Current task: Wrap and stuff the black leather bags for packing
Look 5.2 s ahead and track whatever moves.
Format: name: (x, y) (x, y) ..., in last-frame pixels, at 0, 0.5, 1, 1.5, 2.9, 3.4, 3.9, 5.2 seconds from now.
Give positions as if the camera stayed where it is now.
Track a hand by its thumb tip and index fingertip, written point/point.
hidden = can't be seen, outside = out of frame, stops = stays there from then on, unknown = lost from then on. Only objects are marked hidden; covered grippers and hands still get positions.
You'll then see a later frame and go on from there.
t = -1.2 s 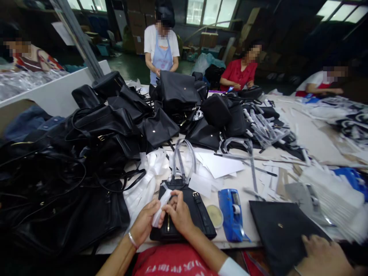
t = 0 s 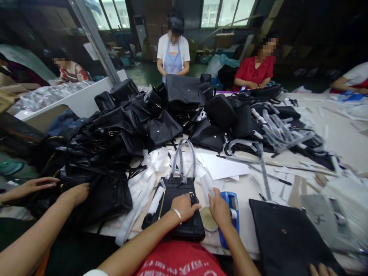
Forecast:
white foam wrap: (207, 188) (207, 185) (203, 193) (195, 198) (191, 196) (190, 195) (197, 196) (205, 211)
left hand: (197, 205)/(191, 202) (198, 195)/(198, 196) (200, 194)/(199, 183) (198, 193)/(197, 188) (194, 191)/(195, 185) (194, 190)/(194, 187) (201, 189)/(203, 190) (207, 212)/(210, 209)
right hand: (212, 196)/(212, 190) (221, 188)/(218, 185) (205, 194)/(200, 180) (204, 186)/(202, 174) (200, 198)/(198, 188) (198, 197)/(195, 189) (201, 190)/(200, 192) (212, 203)/(209, 206)

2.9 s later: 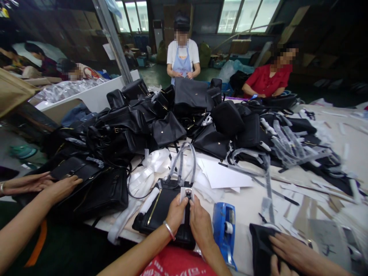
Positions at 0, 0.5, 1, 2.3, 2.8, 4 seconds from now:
white foam wrap: (186, 202) (184, 201) (191, 204) (198, 222) (192, 219) (189, 214)
left hand: (189, 198)/(190, 192) (188, 197)/(190, 194) (195, 197)/(198, 198) (199, 222)/(203, 220) (198, 216)/(195, 208) (194, 211)/(190, 205)
right hand: (194, 206)/(193, 196) (192, 205)/(190, 196) (195, 198)/(195, 200) (206, 214)/(202, 215) (234, 251)/(235, 252) unknown

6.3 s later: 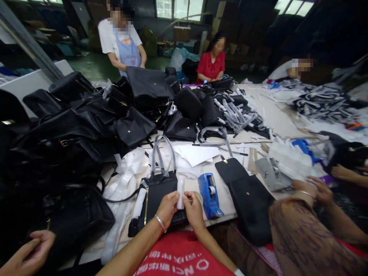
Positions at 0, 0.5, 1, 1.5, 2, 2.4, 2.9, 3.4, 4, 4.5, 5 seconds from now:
black leather bag with wrapped handles: (158, 204) (162, 203) (161, 206) (162, 209) (158, 209) (159, 209) (158, 204) (158, 200) (155, 187) (155, 191) (155, 192)
white foam wrap: (181, 192) (180, 196) (180, 196) (178, 197) (180, 198) (183, 198) (183, 194) (181, 190) (175, 184) (171, 184) (171, 184)
left hand: (181, 193)/(185, 197) (184, 199)/(185, 198) (185, 199)/(184, 198) (183, 200)/(183, 198) (184, 198)/(182, 200) (187, 202)/(183, 200) (186, 202)/(184, 196) (181, 183)/(182, 191) (174, 178)/(181, 185) (170, 178)/(174, 184) (171, 180)/(174, 186)
right hand: (185, 196)/(184, 195) (185, 205)/(182, 198) (220, 207)/(221, 209) (223, 216)/(222, 222) (218, 219)/(217, 218) (185, 201)/(183, 205) (189, 196)/(186, 199) (186, 188)/(187, 185) (180, 157)/(180, 158) (172, 151)/(173, 153) unknown

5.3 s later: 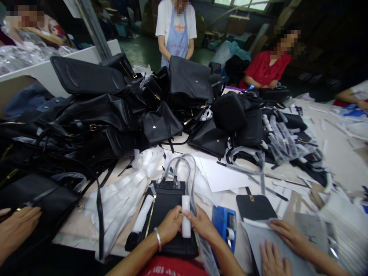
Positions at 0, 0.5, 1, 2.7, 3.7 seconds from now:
black leather bag with wrapped handles: (165, 219) (165, 219) (166, 222) (167, 229) (168, 225)
white foam wrap: (186, 216) (187, 217) (187, 217) (192, 224) (195, 223)
left hand: (187, 213)/(185, 217) (190, 215)/(189, 218) (191, 215)/(191, 213) (197, 217)/(197, 216) (204, 213)/(202, 215)
right hand: (186, 211)/(185, 209) (191, 205)/(192, 207) (194, 190)/(194, 193) (242, 269)/(240, 269) (204, 210)/(207, 200)

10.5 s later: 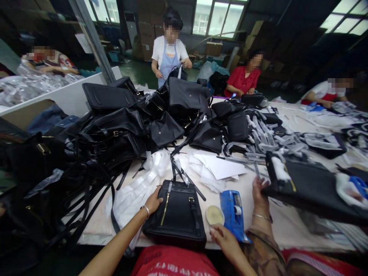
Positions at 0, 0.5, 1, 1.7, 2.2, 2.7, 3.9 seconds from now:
black leather bag with gold zipper: (177, 214) (180, 212) (179, 208) (177, 189) (174, 200) (179, 207) (181, 208)
left hand: (162, 199)/(161, 186) (167, 189)/(167, 182) (184, 169)/(184, 168) (181, 167)/(182, 166) (178, 169)/(177, 169) (170, 191)/(176, 200) (138, 210)/(141, 208)
right hand: (209, 227)/(207, 229) (197, 207)/(197, 200) (183, 166)/(185, 162) (180, 130)/(179, 127) (211, 71)/(210, 66) (167, 214)/(160, 203) (213, 228)/(212, 218)

